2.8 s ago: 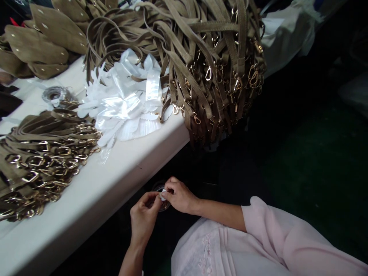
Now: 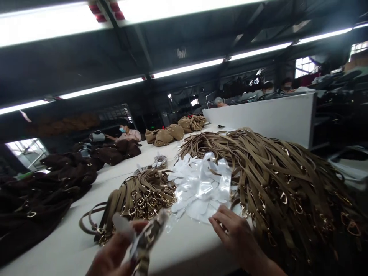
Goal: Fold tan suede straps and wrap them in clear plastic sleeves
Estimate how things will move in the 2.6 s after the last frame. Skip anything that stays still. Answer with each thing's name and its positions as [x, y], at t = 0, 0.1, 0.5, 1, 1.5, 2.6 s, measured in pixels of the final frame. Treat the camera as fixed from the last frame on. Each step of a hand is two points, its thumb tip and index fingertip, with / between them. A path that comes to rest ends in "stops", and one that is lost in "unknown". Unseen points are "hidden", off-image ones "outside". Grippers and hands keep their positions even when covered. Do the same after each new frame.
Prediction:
coiled tan strap in clear plastic sleeve: [147, 242] [152, 198] [157, 161] [164, 160] [156, 162] [156, 162]
short tan suede strap with gold buckle: hidden hidden hidden hidden [135, 184] [107, 174]
left hand: [147, 224]/[147, 208] [150, 207]/[149, 195] [154, 157]/[152, 156] [164, 155]/[163, 155] [143, 177]/[146, 176] [113, 139]/[119, 144]
right hand: [215, 223]/[215, 231] [209, 217]/[210, 225] unknown

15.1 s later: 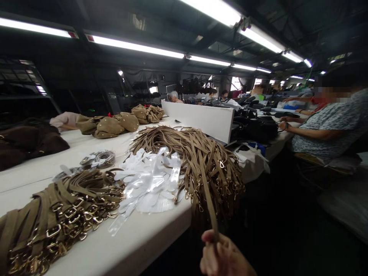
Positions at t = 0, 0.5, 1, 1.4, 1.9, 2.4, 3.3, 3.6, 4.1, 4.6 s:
long tan suede strap with gold clasp: [212, 211] outside [200, 275] outside outside outside outside outside outside [198, 274]

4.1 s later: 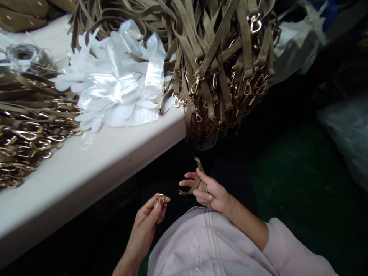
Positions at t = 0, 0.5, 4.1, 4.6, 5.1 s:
short tan suede strap with gold buckle: [160, 200] [165, 203] [122, 211] [121, 211] [120, 217]
long tan suede strap with gold clasp: [199, 181] [191, 171] [213, 185] [218, 183] [213, 180]
left hand: [161, 201]/[169, 200] [163, 204]/[170, 209] [126, 220]/[135, 209] [127, 223]/[135, 209] [131, 224]/[136, 215]
right hand: [197, 169]/[186, 177] [197, 178]/[188, 179] unknown

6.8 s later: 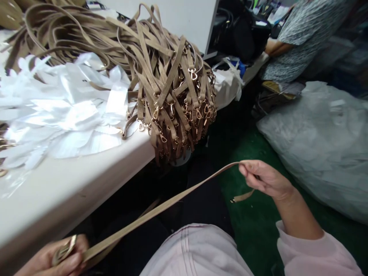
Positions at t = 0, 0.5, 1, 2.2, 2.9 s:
short tan suede strap with gold buckle: hidden hidden [107, 240] [128, 235] [133, 228]
long tan suede strap with gold clasp: [184, 195] [165, 219] [186, 206] [165, 216] [182, 214]
right hand: [243, 165]/[243, 177] [247, 174]/[250, 180] unknown

